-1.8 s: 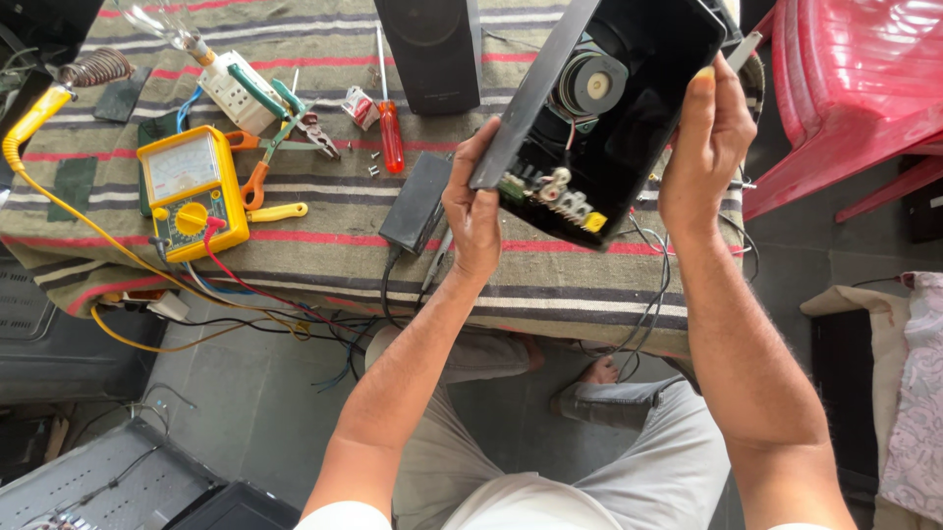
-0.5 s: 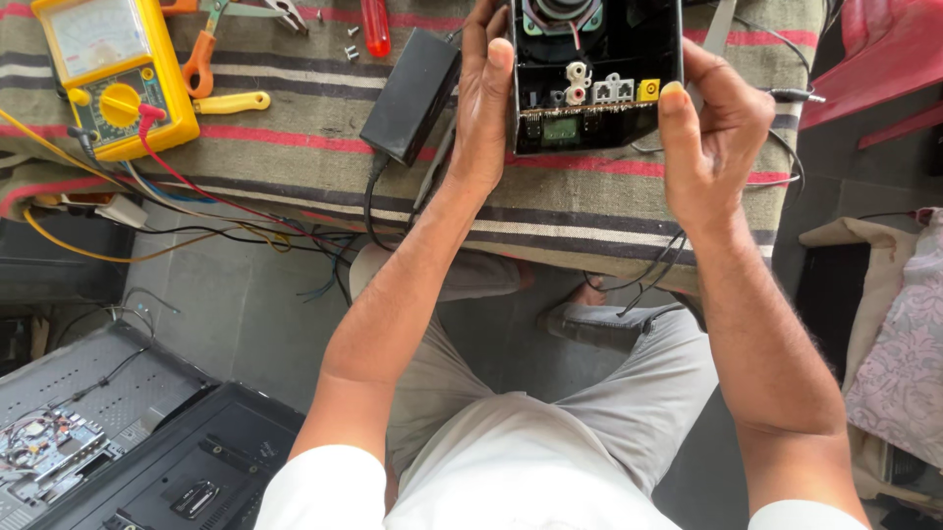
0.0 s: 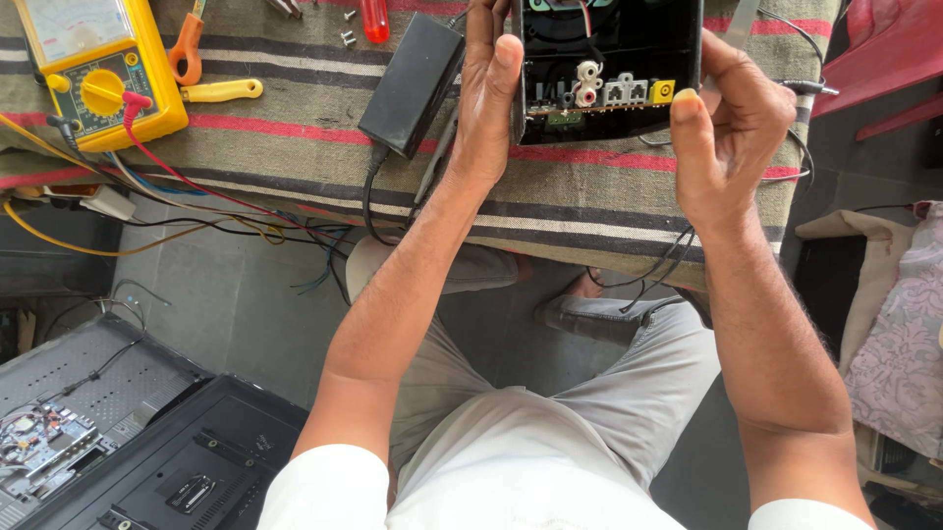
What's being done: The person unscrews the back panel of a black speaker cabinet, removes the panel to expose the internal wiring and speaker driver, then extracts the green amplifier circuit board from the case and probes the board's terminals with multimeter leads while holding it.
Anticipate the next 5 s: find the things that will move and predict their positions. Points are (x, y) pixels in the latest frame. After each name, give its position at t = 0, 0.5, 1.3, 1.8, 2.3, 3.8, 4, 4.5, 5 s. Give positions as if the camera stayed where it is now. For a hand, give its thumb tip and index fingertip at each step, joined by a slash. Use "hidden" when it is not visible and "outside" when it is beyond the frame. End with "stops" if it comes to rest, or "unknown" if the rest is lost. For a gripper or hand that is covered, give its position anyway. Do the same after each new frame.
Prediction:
black speaker cabinet with open back: (607, 66) (611, 71) (603, 68) (605, 68) (605, 69) outside outside outside outside
left hand: (507, 64)/outside (510, 86)/outside (494, 65)/outside (496, 66)/outside (497, 67)/outside (646, 148)/(606, 54) (697, 159)/(667, 73) (637, 50)/outside (625, 20)/outside
right hand: (685, 102)/(689, 35) (680, 121)/(693, 31) (669, 129)/(685, 29) (673, 129)/(689, 34) (671, 124)/(685, 34) (709, 23)/(664, 18) (712, 21)/(680, 22) (713, 23)/(672, 29) (725, 19)/(683, 16)

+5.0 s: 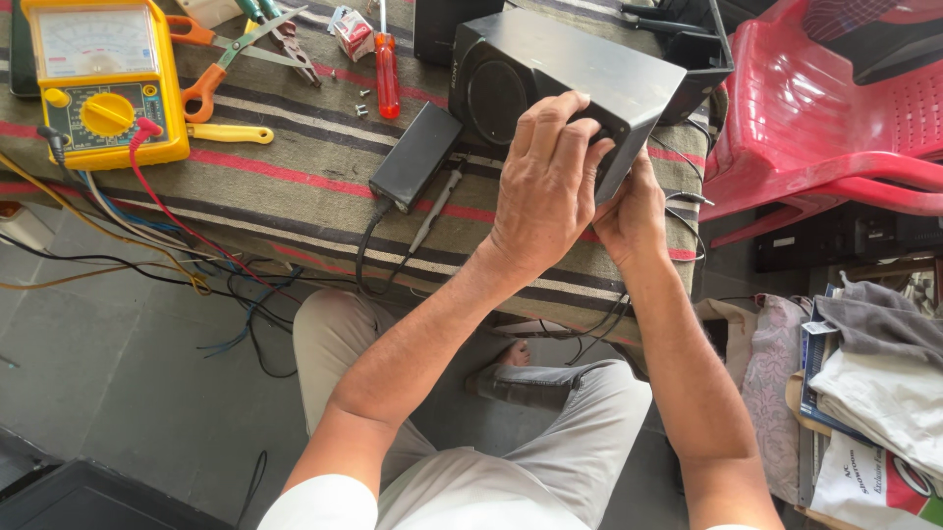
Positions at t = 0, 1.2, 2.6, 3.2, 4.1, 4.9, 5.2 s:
black speaker cabinet with open back: (567, 85) (581, 91) (593, 96) (586, 94) (474, 127) (413, 93) (424, 83)
flat metal blade: hidden hidden hidden hidden (585, 205) (493, 180) (492, 187)
left hand: (603, 142)/(592, 121) (614, 185)/(610, 158) (550, 121)/(556, 136) (467, 86)/(510, 127) (384, 64)/(376, 57) (387, 39)/(317, 27) (408, 54)/(339, 17)
right hand: (642, 150)/(615, 143) (642, 159)/(624, 157) (643, 160)/(625, 159) (637, 159)/(614, 153) (562, 222)/(552, 203) (462, 195)/(461, 156) (468, 188)/(452, 162)

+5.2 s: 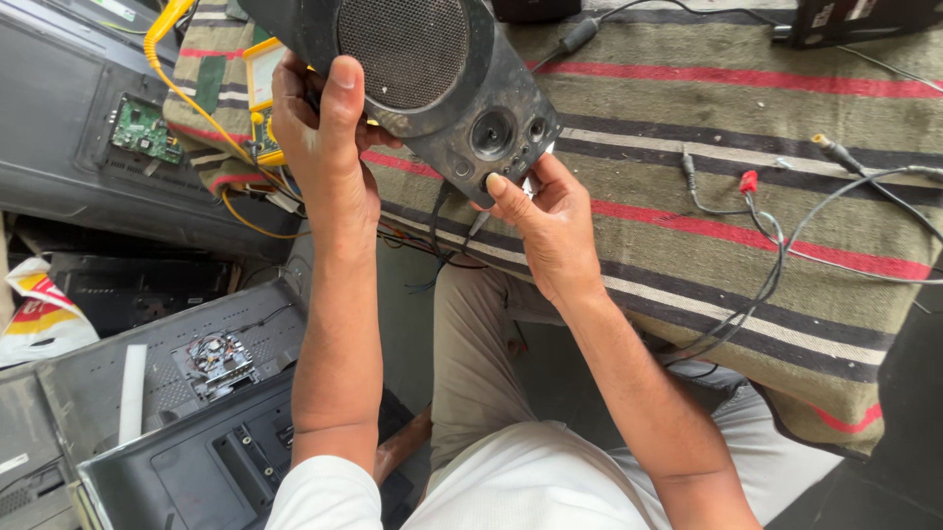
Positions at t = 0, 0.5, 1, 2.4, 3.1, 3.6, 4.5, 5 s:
black speaker cabinet with open back: (420, 77) (437, 76) (525, 64) (648, 56) (593, 70) (532, 79) (573, 120) (632, 171)
flat metal blade: (536, 174) (585, 185) (642, 198) hidden (722, 187) (640, 221) hidden hidden
left hand: (341, 68)/(333, 35) (353, 80)/(364, 44) (436, 61)/(446, 7) (451, 51)/(403, 19) (622, 153)/(586, 52) (460, 103)/(536, 71) (468, 93)/(520, 87) (517, 147)/(588, 123)
right hand: (494, 179)/(496, 147) (554, 165)/(538, 144) (658, 154)/(629, 148) (714, 178)/(697, 164) (647, 199)/(663, 171) (555, 232)/(580, 203) (730, 163)/(733, 135) (630, 285)/(617, 272)

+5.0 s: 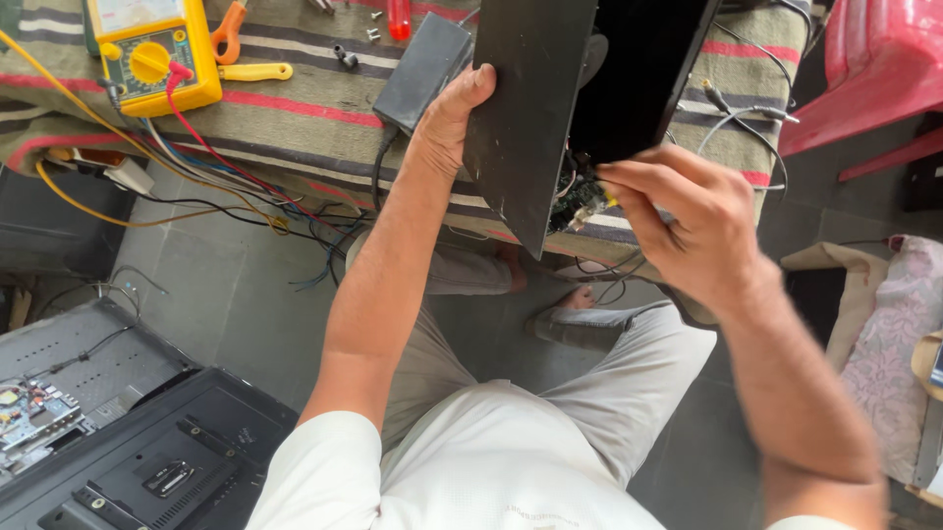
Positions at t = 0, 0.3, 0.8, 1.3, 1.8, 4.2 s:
black speaker cabinet with open back: (582, 100) (582, 95) (601, 94) (592, 80) (589, 67) (544, 114)
left hand: (484, 75)/(536, 60) (487, 64)/(539, 67) (507, 41)/(536, 20) (525, 217)/(483, 95) (506, 194)/(481, 100) (484, 179)/(454, 95)
right hand: (615, 182)/(607, 169) (589, 201)/(566, 187) (577, 196)/(538, 185) (555, 187)/(521, 173) (547, 174)/(509, 157) (671, 38)/(683, 34)

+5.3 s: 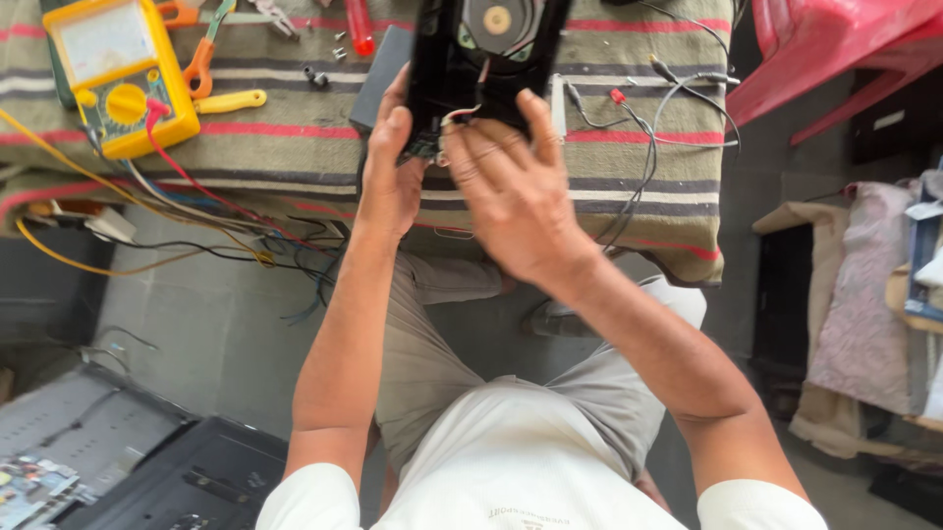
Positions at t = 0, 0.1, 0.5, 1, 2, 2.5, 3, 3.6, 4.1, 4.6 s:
black speaker cabinet with open back: (483, 71) (471, 70) (449, 67) (438, 61) (516, 53) (516, 56) (525, 55) (520, 49) (523, 51) (496, 30)
left hand: (390, 118)/(412, 73) (376, 120)/(426, 93) (354, 119)/(416, 86) (346, 120)/(417, 81) (480, 147)/(430, 59) (464, 144)/(431, 60) (458, 145)/(440, 58) (454, 135)/(436, 55) (458, 132)/(441, 53) (459, 35)/outside
right hand: (474, 177)/(450, 123) (457, 193)/(443, 135) (422, 297)/(391, 253) (467, 236)/(471, 200) (512, 173)/(515, 138) (502, 165)/(499, 114) (506, 168)/(503, 126) (499, 158)/(488, 103) (499, 163)/(489, 115) (557, 87)/(554, 22)

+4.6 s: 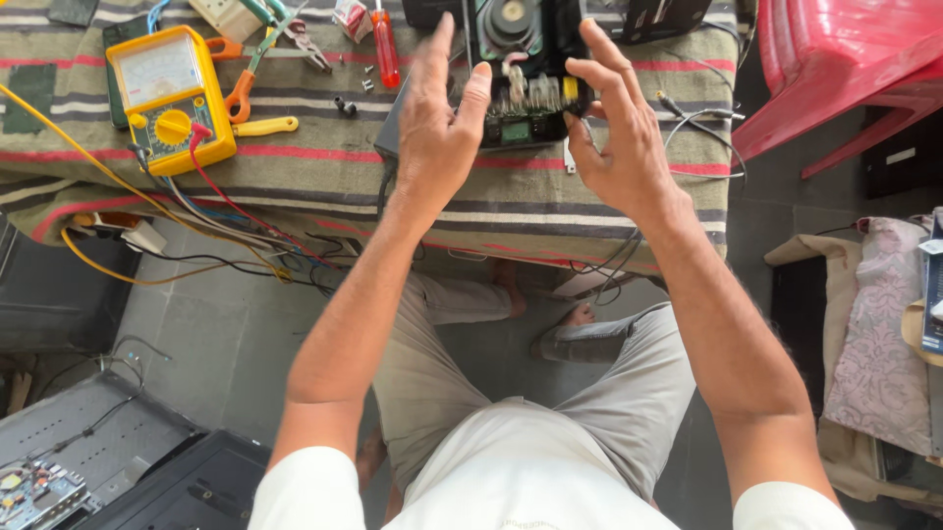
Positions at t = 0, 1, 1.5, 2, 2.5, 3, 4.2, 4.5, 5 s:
black speaker cabinet with open back: (516, 71) (517, 57) (529, 92) (560, 106) (562, 106) (565, 106) (514, 131) (497, 100) (470, 105)
left hand: (482, 74)/(461, 23) (565, 94)/(544, 73) (570, 102)/(556, 76) (585, 117)/(566, 93) (587, 106)/(578, 89) (588, 102)/(577, 84) (442, 151)/(430, 112) unknown
right hand: (571, 123)/(570, 65) (569, 112)/(584, 27) (575, 118)/(596, 55) (578, 131)/(606, 75) (576, 134)/(605, 71) (578, 139)/(604, 75) (565, 196)/(587, 127) (547, 204)/(573, 114) (469, 239)/(577, 138)

